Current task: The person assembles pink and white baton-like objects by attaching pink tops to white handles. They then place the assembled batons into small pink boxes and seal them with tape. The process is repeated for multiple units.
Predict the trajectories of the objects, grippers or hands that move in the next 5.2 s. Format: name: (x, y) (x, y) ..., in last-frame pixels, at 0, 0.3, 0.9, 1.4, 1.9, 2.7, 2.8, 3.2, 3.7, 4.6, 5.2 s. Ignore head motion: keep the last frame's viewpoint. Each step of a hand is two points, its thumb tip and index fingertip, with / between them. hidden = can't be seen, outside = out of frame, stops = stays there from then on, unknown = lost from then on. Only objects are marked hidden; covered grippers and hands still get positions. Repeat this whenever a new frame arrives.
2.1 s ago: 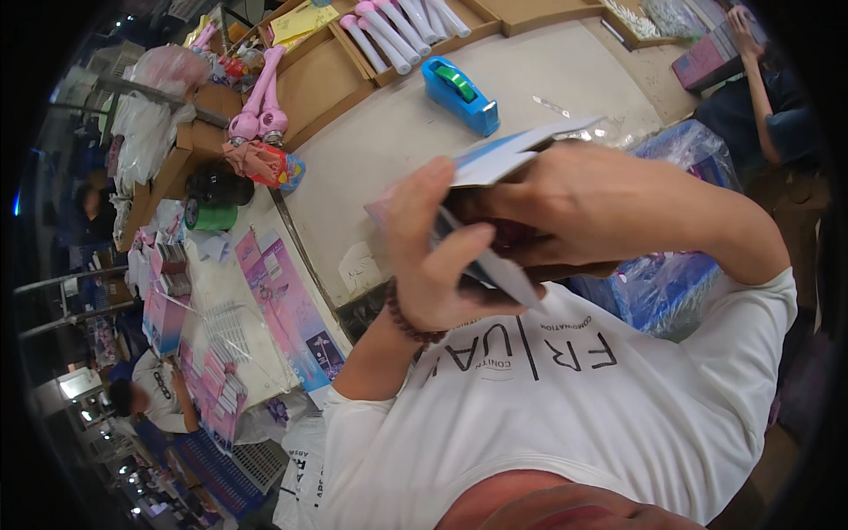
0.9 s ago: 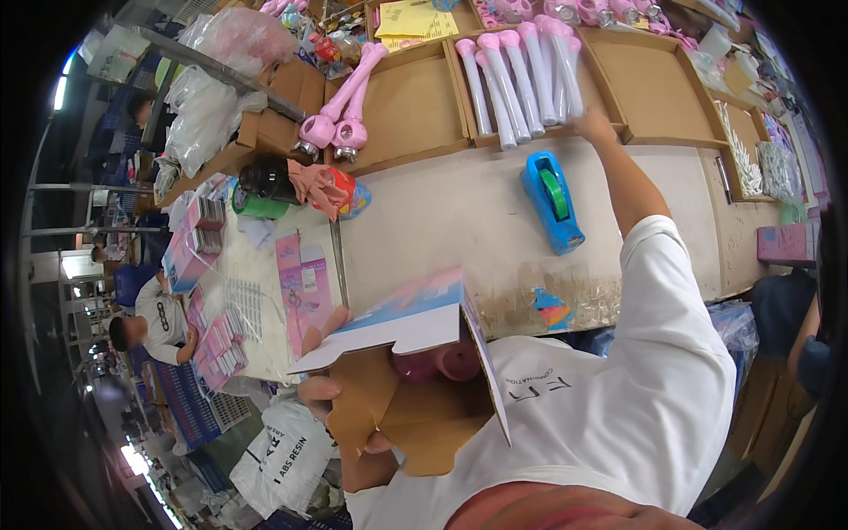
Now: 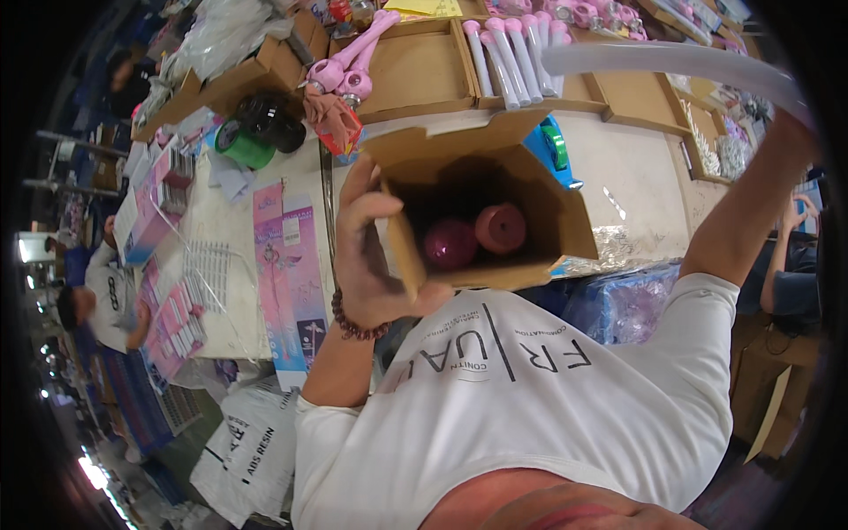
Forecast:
pink and blue toy box: (470, 205) (470, 233) (473, 209) (471, 194) (529, 197) (680, 164) (733, 172) (708, 120) (690, 104) (754, 212) (754, 212)
white tube with pink cap: hidden hidden (484, 188) (495, 152) (515, 140) (553, 119) (559, 91) hidden hidden hidden hidden
left hand: (453, 299)/(395, 200) (460, 284)/(404, 196) (477, 284)/(411, 200) (494, 259)/(432, 183) (507, 224)/(456, 151) (599, 212)/(553, 125) (589, 208)/(540, 117) (394, 219)/(364, 200) (379, 272)/(357, 263) (359, 348)/(325, 323) (282, 370)/(272, 356)

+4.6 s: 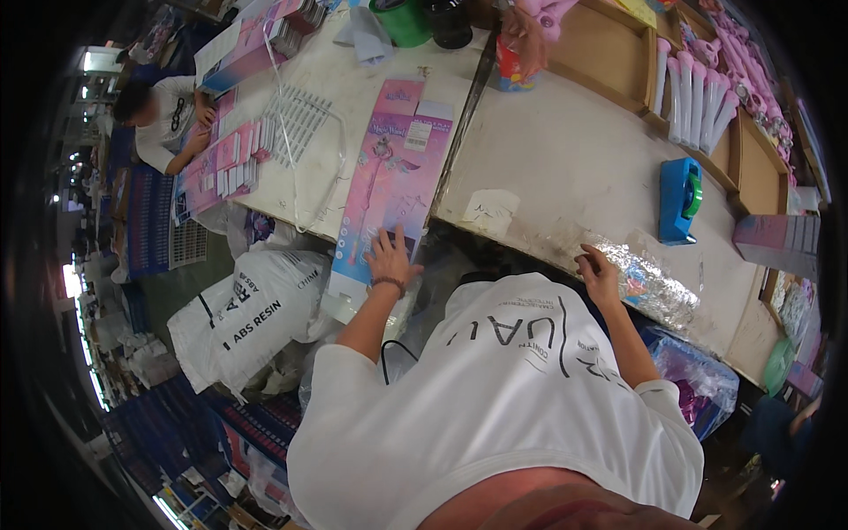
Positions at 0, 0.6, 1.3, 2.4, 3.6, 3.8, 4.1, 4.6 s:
pink and blue toy box: (391, 185) (375, 164) (554, 214) (582, 239) (550, 239) (555, 239) (554, 247) (556, 255)
strip of clear tape: hidden hidden hidden hidden hidden hidden (680, 226) (638, 240)
left hand: (417, 267)/(397, 226) (336, 254)/(331, 235) (541, 263)/(535, 214) (614, 266)/(642, 195) (627, 210)/(616, 154) (614, 217)/(608, 159) (603, 227)/(601, 173) (594, 262)/(601, 222)
right hand: (581, 259)/(581, 246) (577, 259)/(575, 247) (590, 207)/(594, 198) (671, 214)/(641, 193) (645, 234)/(644, 202) (690, 213)/(693, 209) (681, 226)/(675, 228) (650, 242)/(643, 242)

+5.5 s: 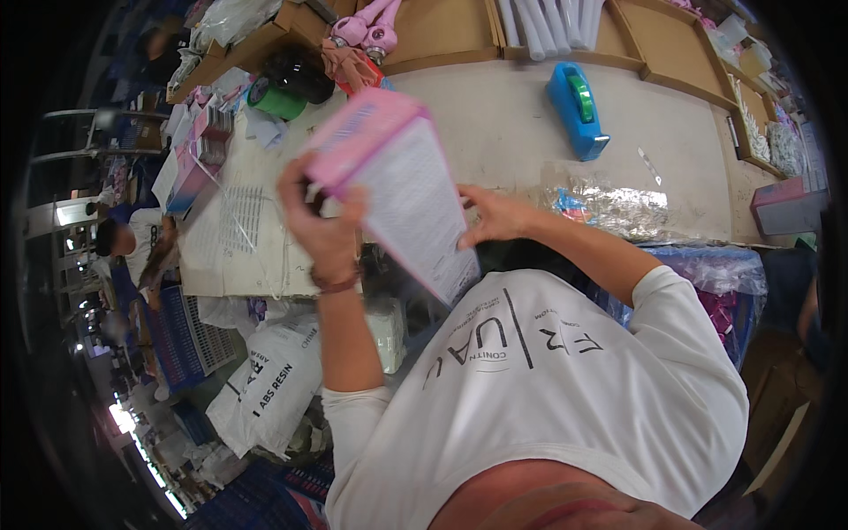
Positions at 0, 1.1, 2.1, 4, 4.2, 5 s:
pink and blue toy box: (398, 192) (364, 227) (336, 194) (460, 112) (475, 105) (484, 187)
pink wand handle: (386, 24) (386, 24) outside hidden (633, 30) (529, 146)
left hand: (358, 188)/(310, 156) (415, 254)/(399, 230) (388, 244)/(365, 219) (481, 137)/(408, 81) (487, 161)/(424, 108) (498, 254)/(442, 208)
right hand: (458, 240)/(449, 199) outside outside unknown

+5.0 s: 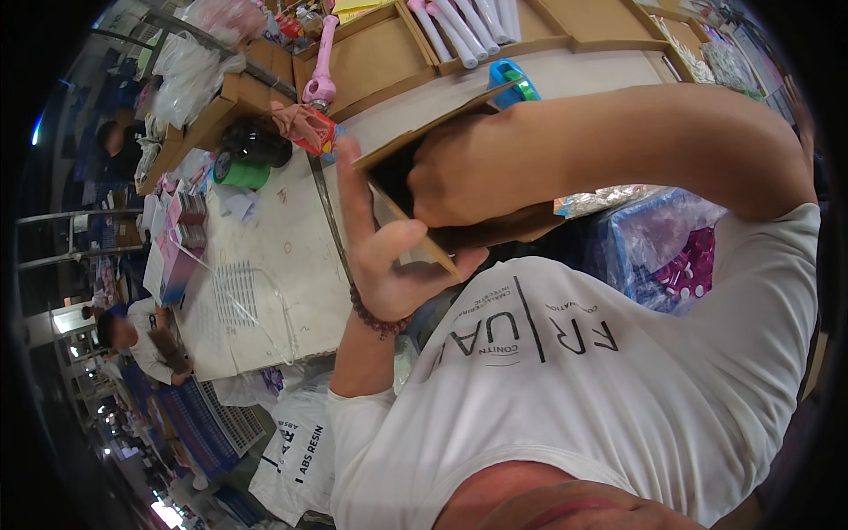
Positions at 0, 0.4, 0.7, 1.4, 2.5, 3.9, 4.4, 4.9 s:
pink and blue toy box: (450, 192) (443, 204) (431, 217) (491, 172) (474, 134) (511, 191) (507, 187) (511, 201)
pink wand handle: (468, 157) (463, 180) (460, 190) hidden (494, 153) (514, 187) stops
small magenta bottle: hidden hidden hidden hidden (676, 251) (618, 208) (546, 201) (476, 199)
left hand: (483, 251)/(417, 219) (469, 268)/(407, 239) (455, 273)/(374, 247) (519, 238)/(477, 201) (486, 200)/(408, 141) (554, 254)/(526, 200) (581, 261)/(585, 245) (519, 277)/(458, 231)
right hand: (465, 207)/(464, 192) (501, 211)/(495, 197) (645, 67)/(608, 63) (512, 194)/(510, 181) (670, 247)/(670, 248) (666, 252)/(636, 159) (540, 230)/(515, 206) (649, 201)/(610, 142)

